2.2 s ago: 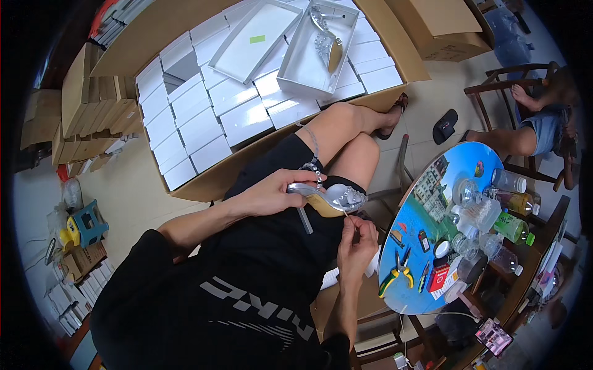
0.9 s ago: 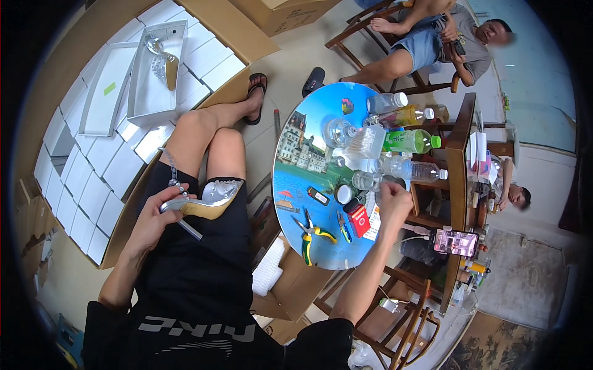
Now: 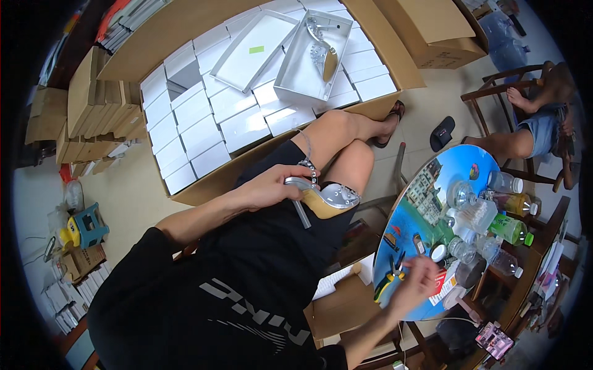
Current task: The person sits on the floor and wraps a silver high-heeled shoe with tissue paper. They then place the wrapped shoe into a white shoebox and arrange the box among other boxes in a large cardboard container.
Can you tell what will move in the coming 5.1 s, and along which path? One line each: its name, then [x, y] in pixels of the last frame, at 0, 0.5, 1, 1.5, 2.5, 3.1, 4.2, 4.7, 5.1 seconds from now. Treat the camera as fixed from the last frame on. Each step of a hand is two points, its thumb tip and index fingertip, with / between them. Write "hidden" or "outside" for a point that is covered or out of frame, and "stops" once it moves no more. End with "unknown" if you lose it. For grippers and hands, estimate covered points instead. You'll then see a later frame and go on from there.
silver high-heeled shoe: [322, 197] [323, 199] [321, 199] [333, 192] [355, 184] [335, 168] [343, 218] [336, 222] [331, 214]
cotton swab: [399, 232] [345, 213] [344, 213] [387, 230] [345, 214] [462, 270] hidden hidden hidden
left hand: [296, 198]/[317, 176] [295, 202]/[318, 179] [295, 202]/[318, 181] [297, 180]/[314, 175] [308, 170]/[327, 169] [295, 181]/[313, 161] [303, 252]/[326, 247] [313, 234]/[312, 235] [311, 220]/[303, 224]
right hand: [419, 262]/[418, 259] [351, 214]/[346, 220] [348, 215]/[344, 219] [390, 239]/[385, 244] [355, 223]/[355, 227] [456, 275]/[447, 276] [332, 238]/[340, 232] [326, 242]/[328, 237] [322, 245]/[324, 242]

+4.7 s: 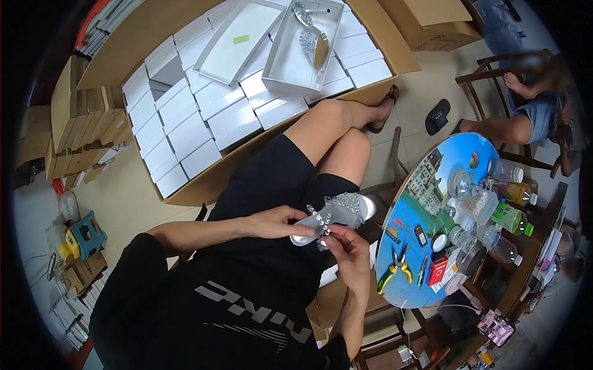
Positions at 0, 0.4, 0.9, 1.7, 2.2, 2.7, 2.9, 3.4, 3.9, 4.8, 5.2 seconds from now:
silver high-heeled shoe: [334, 217] [327, 209] [314, 227] [322, 146] [338, 143] [361, 135] [364, 145] [376, 173] [349, 212] [299, 223] [297, 217]
white tissue wrapping bag: hidden hidden hidden hidden hidden [301, 62] [297, 67] [279, 41] [297, 92] [306, 125] [307, 125]
left hand: [311, 232]/[310, 231] [307, 217]/[299, 221] [275, 224]/[272, 218] [294, 187]/[293, 176] [304, 172]/[311, 168] [306, 75]/[298, 71] [308, 74]/[298, 71] [277, 10]/[278, 18] [292, 151]/[306, 142] [273, 163]/[273, 160] [262, 182]/[282, 167]
right hand: [325, 239]/[326, 233] [321, 241]/[323, 238] [331, 182]/[329, 180] [287, 209]/[293, 201] [307, 179]/[318, 148] [332, 162]/[342, 148] [334, 173]/[345, 165] [348, 208]/[358, 191] [332, 238]/[336, 228] [300, 251]/[296, 244] [298, 244]/[295, 233]

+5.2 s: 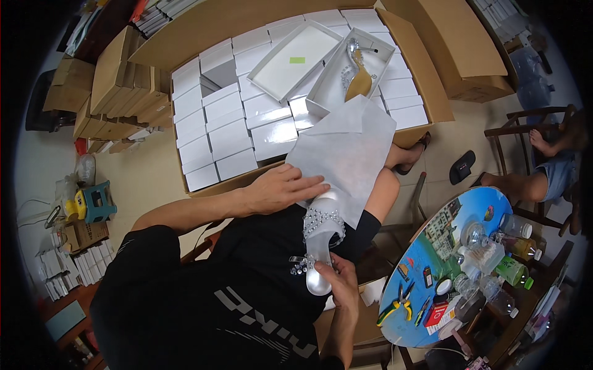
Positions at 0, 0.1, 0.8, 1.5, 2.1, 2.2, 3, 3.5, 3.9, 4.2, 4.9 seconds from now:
silver high-heeled shoe: [321, 239] [322, 235] [331, 231] [373, 209] [392, 191] [390, 186] hidden hidden hidden hidden hidden
silver high-heeled shoe: [357, 72] [357, 72] [357, 72] [357, 72] [357, 72] [357, 72] [357, 72] [357, 72] [346, 74] [346, 71] [341, 218]
white tissue wrapping bag: [345, 155] [343, 154] [340, 158] [364, 191] [381, 180] [386, 180] [306, 126] [297, 74] [280, 72] stops
left hand: [296, 199]/[318, 190] [297, 204]/[323, 196] [293, 194]/[298, 185] [321, 248]/[339, 244] [317, 224]/[329, 205] [323, 248]/[340, 236] [289, 120]/[302, 114] [286, 60]/[272, 42] [343, 70]/[333, 72] [349, 58]/[347, 62] [328, 224]/[350, 204]
right hand: [317, 263]/[315, 253] [317, 257]/[318, 244] [321, 246]/[350, 229] [384, 225]/[378, 208] [387, 208]/[392, 196] [386, 209]/[393, 196] [315, 191]/[330, 171] [346, 217]/[378, 209] [345, 211]/[377, 200] [345, 208]/[376, 196] [383, 203]/[387, 189]

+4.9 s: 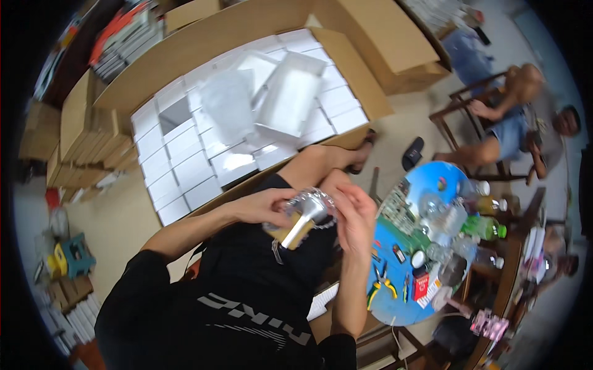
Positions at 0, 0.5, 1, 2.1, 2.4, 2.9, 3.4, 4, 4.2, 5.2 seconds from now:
silver high-heeled shoe: [301, 217] [301, 232] [296, 239] [294, 239] [296, 237] [295, 233] [296, 246] [298, 246] [298, 245] [294, 232]
left hand: [292, 226]/[307, 205] [297, 245]/[299, 244] [289, 258]/[286, 257] [276, 217]/[286, 206] [293, 239]/[303, 234] [278, 242]/[276, 239] [305, 239]/[318, 236] [307, 239]/[314, 235] [296, 230]/[301, 224] [295, 262]/[277, 255]
right hand: [333, 195]/[334, 183] [319, 247]/[320, 241] [311, 258]/[311, 251] [315, 251]/[309, 243] [319, 249]/[311, 239] [319, 244]/[317, 233] [330, 247]/[326, 237] [330, 253]/[326, 246] [329, 256]/[325, 249] [325, 260]/[327, 252]

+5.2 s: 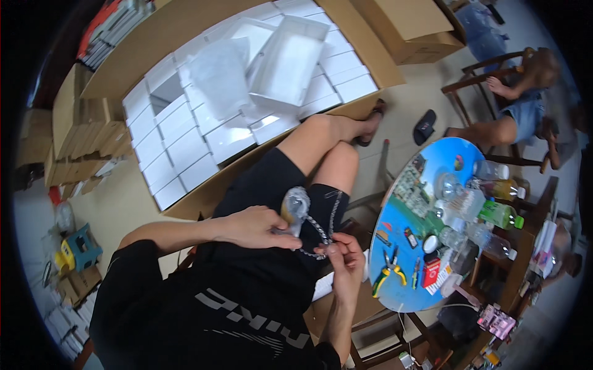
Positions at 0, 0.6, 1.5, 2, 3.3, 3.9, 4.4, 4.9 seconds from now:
silver high-heeled shoe: [295, 213] [302, 188] [310, 220] [312, 222] [305, 212] [316, 195] [318, 226] [297, 261]
left hand: [295, 247]/[276, 238] [276, 252]/[268, 221] [307, 224]/[291, 240] [303, 211]/[312, 212] [286, 229]/[313, 183] [303, 223]/[310, 167] [272, 211]/[290, 196] [285, 244]/[296, 237]
right hand: [329, 245]/[331, 235] [309, 229]/[311, 230] [334, 251]/[338, 237] [346, 202]/[332, 198] [376, 194]/[368, 181] [336, 225]/[350, 199] [313, 260]/[329, 213] [308, 281]/[309, 242]

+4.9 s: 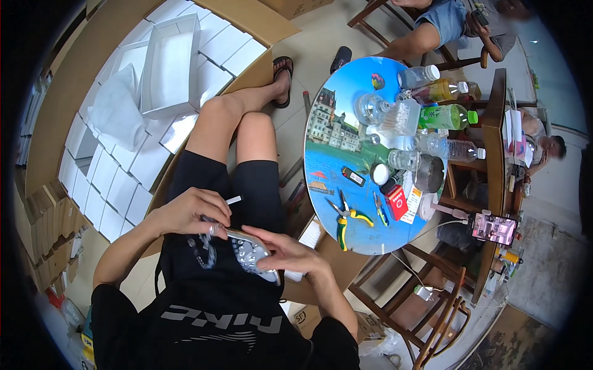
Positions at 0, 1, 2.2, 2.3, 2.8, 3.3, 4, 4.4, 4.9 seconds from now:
silver high-heeled shoe: [243, 248] [244, 229] stops
cotton swab: hidden [274, 211] [249, 209] [254, 212] [264, 207] [258, 212] [250, 212] [249, 216] [242, 212]
left hand: [223, 237]/[231, 226] [242, 198]/[231, 202] [249, 195]/[237, 201] [250, 196]/[237, 201] [247, 200]/[231, 209] [243, 202]/[227, 215] [245, 198]/[225, 211] [245, 196]/[230, 209] [245, 195]/[230, 208]
right hand: [262, 263]/[249, 225] [281, 216]/[281, 207] [256, 211]/[254, 207] [258, 212]/[256, 208] [267, 209]/[268, 205] [263, 214]/[264, 211] [256, 213]/[255, 210] stops

